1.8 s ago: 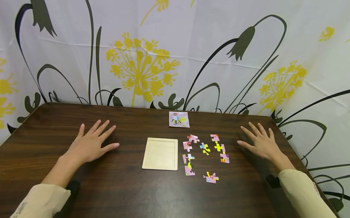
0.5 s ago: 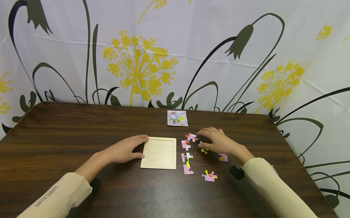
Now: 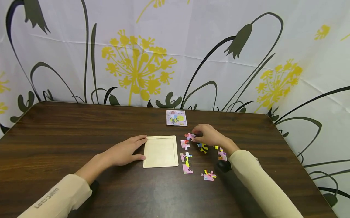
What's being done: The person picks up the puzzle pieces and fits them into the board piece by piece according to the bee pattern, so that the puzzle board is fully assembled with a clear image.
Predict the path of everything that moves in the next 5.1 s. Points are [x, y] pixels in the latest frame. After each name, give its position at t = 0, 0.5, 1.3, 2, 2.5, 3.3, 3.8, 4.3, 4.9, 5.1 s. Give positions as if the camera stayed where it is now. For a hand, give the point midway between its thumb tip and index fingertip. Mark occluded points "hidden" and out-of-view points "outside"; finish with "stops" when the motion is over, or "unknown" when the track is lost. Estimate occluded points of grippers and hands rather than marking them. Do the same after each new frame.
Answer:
pink corner puzzle piece with red flower: [185, 144] [185, 144] [184, 144] [181, 139] [169, 138] [154, 143] stops
right hand: [185, 137] [180, 144] [179, 143] [176, 139] [165, 138] [151, 142] [148, 142] [148, 143] [149, 142] [152, 140]

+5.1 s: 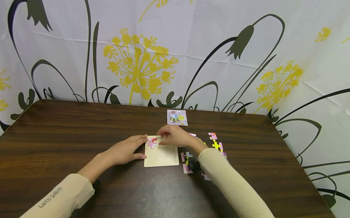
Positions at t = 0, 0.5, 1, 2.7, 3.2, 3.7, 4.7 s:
pink edge puzzle piece with red tab: [193, 134] [193, 134] [193, 134] [191, 137] [192, 137] [188, 136] [164, 141]
right hand: [152, 139] [172, 134] [188, 136] [188, 138] [188, 138] [184, 137] [162, 140]

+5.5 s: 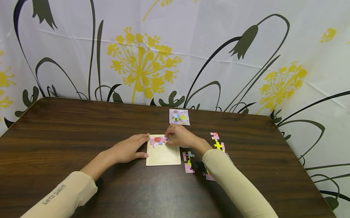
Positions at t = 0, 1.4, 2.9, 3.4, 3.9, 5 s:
right hand: [160, 140] [157, 141] [187, 132] [205, 132] [210, 135] [210, 137]

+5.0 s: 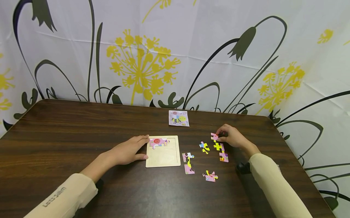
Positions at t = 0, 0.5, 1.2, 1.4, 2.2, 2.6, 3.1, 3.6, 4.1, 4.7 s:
pink corner puzzle piece with yellow tab: [215, 137] [216, 137] [214, 135] [212, 135] [187, 139] [176, 140] [172, 141] stops
right hand: [210, 137] [210, 137] [210, 137] [207, 136] [182, 139] [172, 140] [167, 141] stops

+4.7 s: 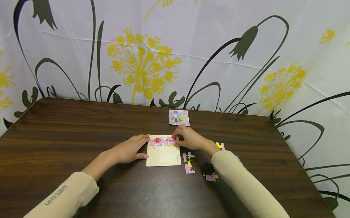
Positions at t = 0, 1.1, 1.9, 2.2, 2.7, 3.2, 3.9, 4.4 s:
right hand: [167, 141] [166, 141] [180, 149] [183, 153] stops

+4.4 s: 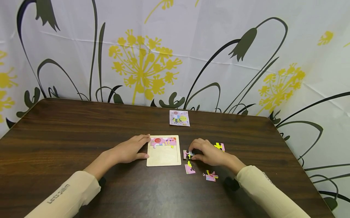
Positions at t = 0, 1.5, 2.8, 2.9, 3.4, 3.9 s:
pink edge puzzle piece with blue wing and bee stripes: [188, 154] [170, 149] [156, 150] stops
right hand: [183, 155] [166, 148] [151, 151] stops

